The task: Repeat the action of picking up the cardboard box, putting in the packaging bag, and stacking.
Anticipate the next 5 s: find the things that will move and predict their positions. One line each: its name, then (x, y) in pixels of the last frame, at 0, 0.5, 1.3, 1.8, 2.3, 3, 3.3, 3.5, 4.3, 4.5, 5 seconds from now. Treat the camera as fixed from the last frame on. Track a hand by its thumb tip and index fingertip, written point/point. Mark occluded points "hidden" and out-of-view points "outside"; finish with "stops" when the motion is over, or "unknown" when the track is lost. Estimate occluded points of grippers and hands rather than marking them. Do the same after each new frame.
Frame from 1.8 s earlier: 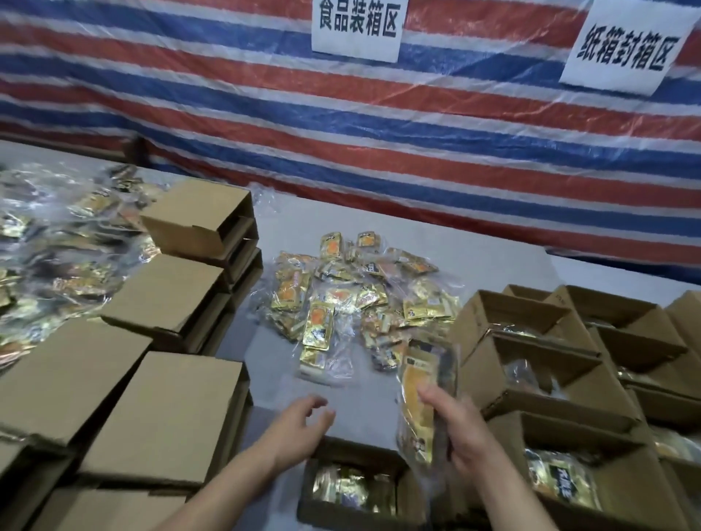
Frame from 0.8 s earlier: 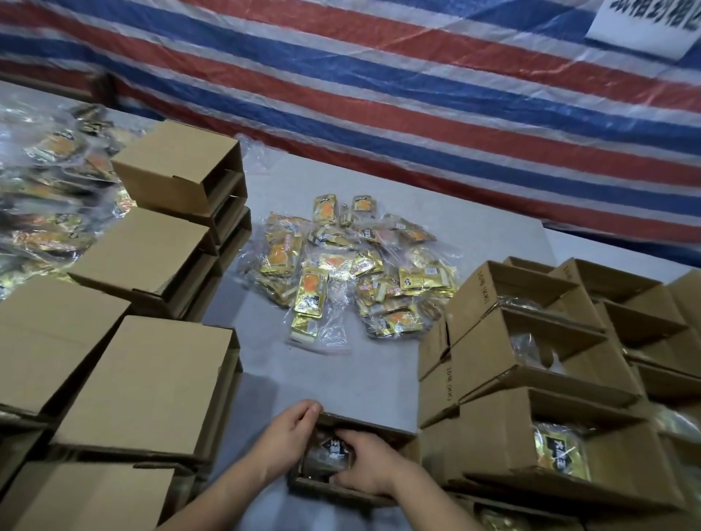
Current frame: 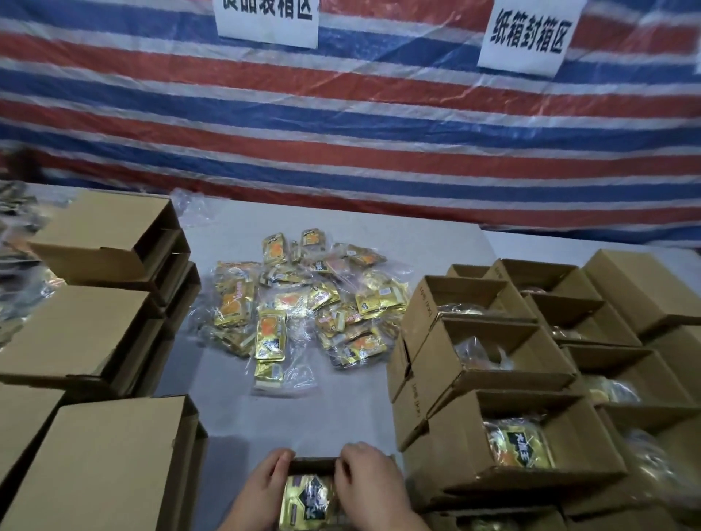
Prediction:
small open cardboard box: hidden hidden (557, 324) outside outside outside outside outside hidden hidden hidden
clear bag of gold snack packets: hidden hidden (548, 322) outside outside outside outside outside hidden hidden hidden

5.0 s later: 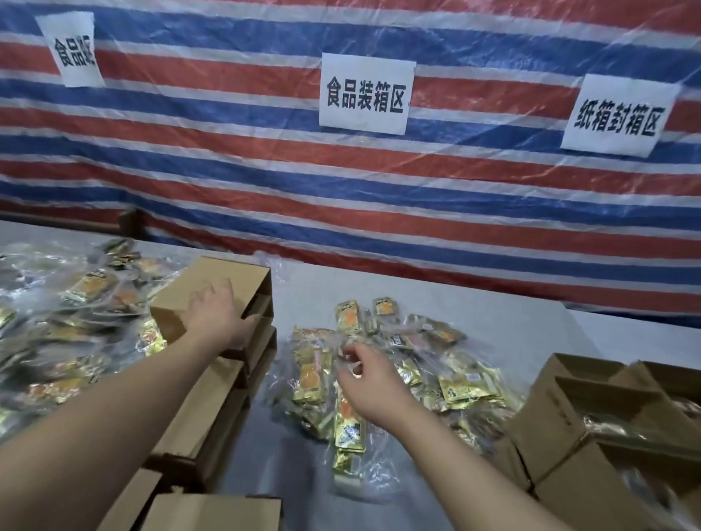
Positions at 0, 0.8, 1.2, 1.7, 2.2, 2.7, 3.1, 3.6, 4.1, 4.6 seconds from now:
small open cardboard box: (214, 301) (338, 267) (510, 505) outside outside outside outside outside stops
clear bag of gold snack packets: (354, 438) (354, 438) (354, 438) (354, 438) (354, 438) (354, 438) (353, 428) (358, 424) (379, 397) (486, 414)
left hand: (256, 316)/(220, 283) (296, 242)/(303, 238) (439, 440)/(439, 454) outside outside outside outside (378, 438)/(345, 405) (397, 406)/(363, 367) (489, 438)/(464, 377)
right hand: (337, 363)/(339, 343) (422, 301)/(431, 271) (534, 432)/(522, 366) outside outside (435, 488)/(439, 509) (332, 423)/(363, 411) (387, 425)/(400, 422) (402, 386)/(394, 401) (473, 395)/(439, 391)

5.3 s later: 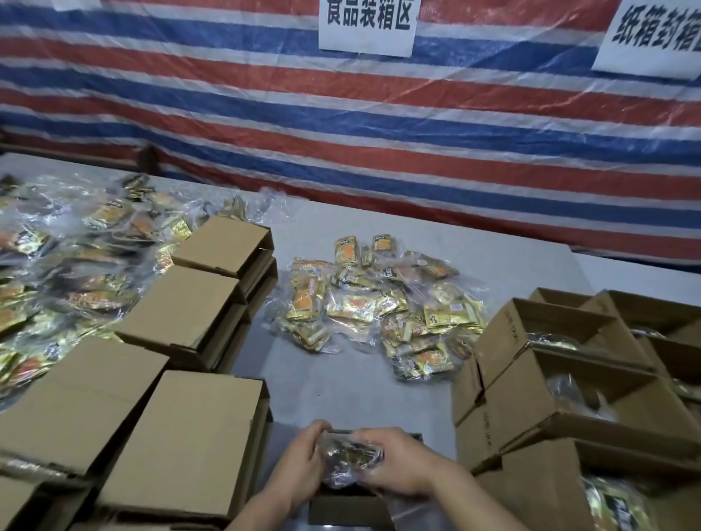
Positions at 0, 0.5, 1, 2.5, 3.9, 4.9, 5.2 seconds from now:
small open cardboard box: (356, 487) (364, 485) (369, 482) (380, 487) (389, 470) stops
clear bag of gold snack packets: (350, 460) (359, 473) (357, 487) (354, 490) (380, 489) stops
clear bag of gold snack packets: (423, 362) (423, 362) (423, 362) (423, 362) (432, 359) (438, 313) (472, 322)
left hand: (332, 440)/(337, 439) (324, 438)/(336, 444) (330, 435)/(341, 445) (335, 445)/(345, 440) (420, 372)/(419, 351) (453, 298)/(439, 330) (482, 344)/(470, 303)
right hand: (345, 474)/(337, 449) (356, 491)/(343, 450) (380, 471)/(379, 464) (366, 482)/(376, 496) (441, 375)/(447, 375) (469, 308)/(432, 305) (462, 312)/(433, 307)

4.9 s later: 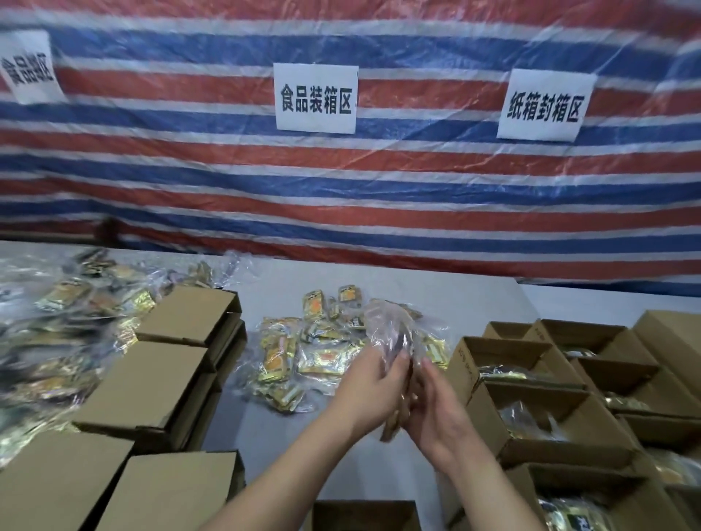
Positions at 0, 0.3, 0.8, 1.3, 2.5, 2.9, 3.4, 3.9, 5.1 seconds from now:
small open cardboard box: (361, 518) (361, 518) outside outside outside outside outside (360, 499) hidden
clear bag of gold snack packets: (394, 361) (423, 367) (384, 478) outside outside outside outside (366, 501) hidden
left hand: (404, 347)/(398, 377) (433, 386)/(421, 349) (322, 502)/(317, 492) (314, 511)/(321, 511) (320, 521)/(325, 520) (319, 518)/(324, 512) (316, 527)/(314, 511) (322, 434)/(320, 420) unknown
right hand: (420, 354)/(390, 354) (412, 359)/(389, 357) (369, 488)/(365, 476) outside outside outside outside (425, 462)/(421, 458) outside

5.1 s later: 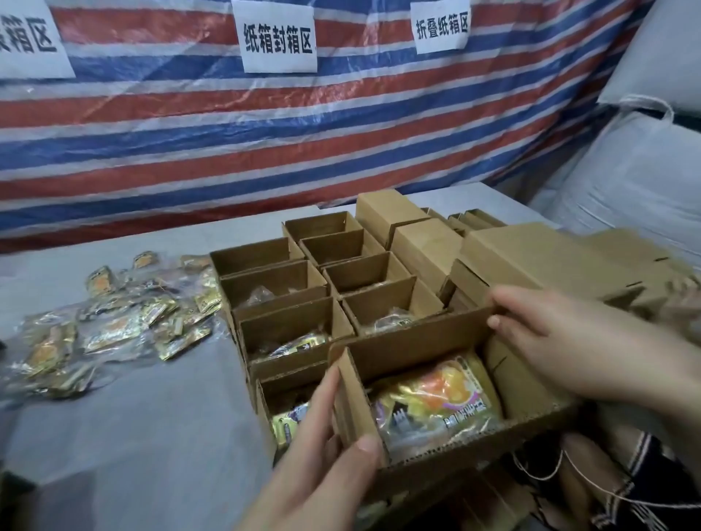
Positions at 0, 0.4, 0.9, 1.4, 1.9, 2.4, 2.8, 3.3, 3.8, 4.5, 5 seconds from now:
small open cardboard box: (449, 400) (455, 429) (458, 420) (464, 408) (431, 407) hidden hidden hidden hidden hidden hidden
clear bag of gold snack packets: (435, 405) (450, 433) (454, 422) (459, 411) (439, 408) hidden hidden hidden hidden hidden hidden
small open cardboard box: outside outside outside outside outside outside outside outside outside (125, 418) (158, 456)
left hand: (395, 429)/(353, 347) (433, 455)/(374, 401) (450, 441)/(397, 397) (457, 427)/(394, 392) (377, 411)/(371, 390) (29, 398)/(39, 397) outside outside outside (72, 388)/(63, 400) (118, 431)/(103, 447)
right hand: (481, 320)/(492, 333) (468, 372)/(468, 379) (464, 370)/(470, 355) (470, 362)/(485, 336) (396, 336)/(400, 317) (123, 308)/(135, 303) (69, 375)/(79, 373) outside outside (149, 366)/(154, 371) (166, 415)/(170, 413)

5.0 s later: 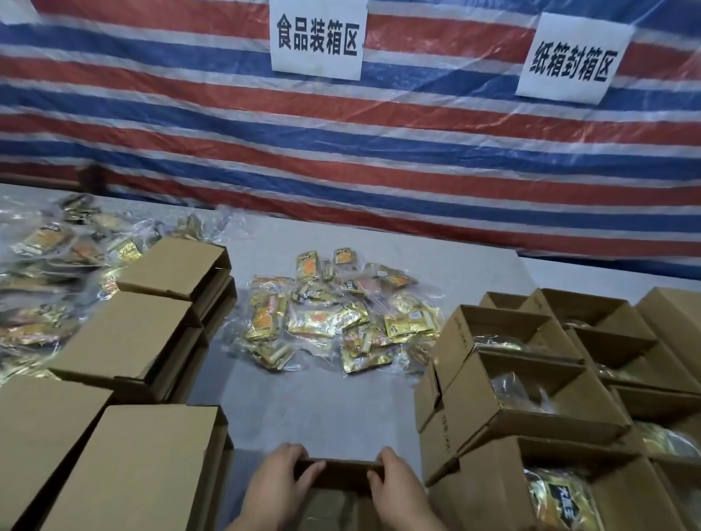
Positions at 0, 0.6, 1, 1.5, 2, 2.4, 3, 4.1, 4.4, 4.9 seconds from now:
small open cardboard box: (337, 495) (343, 501) (343, 501) (343, 501) (343, 501) (343, 501) (343, 501) (351, 527) (352, 525) (349, 508)
clear bag of gold snack packets: (366, 348) (367, 345) (364, 350) (366, 346) (371, 346) (410, 365) (392, 421) (322, 527) (315, 530) (314, 515)
left hand: (324, 459)/(309, 468) (364, 366)/(359, 349) (379, 367)/(373, 326) (376, 335)/(368, 335) (382, 316)/(381, 313) (403, 316)/(395, 300) (309, 447)/(304, 433) (303, 463)/(305, 491) (302, 466)/(303, 495) (306, 441)/(309, 444)
right hand: (367, 465)/(373, 468) (396, 391)/(397, 389) (396, 374)/(394, 378) (390, 346)/(390, 354) (396, 327)/(353, 331) (423, 347)/(382, 325) (366, 467)/(371, 417) (310, 521)/outside (311, 513)/(309, 517) (329, 491)/(339, 516)

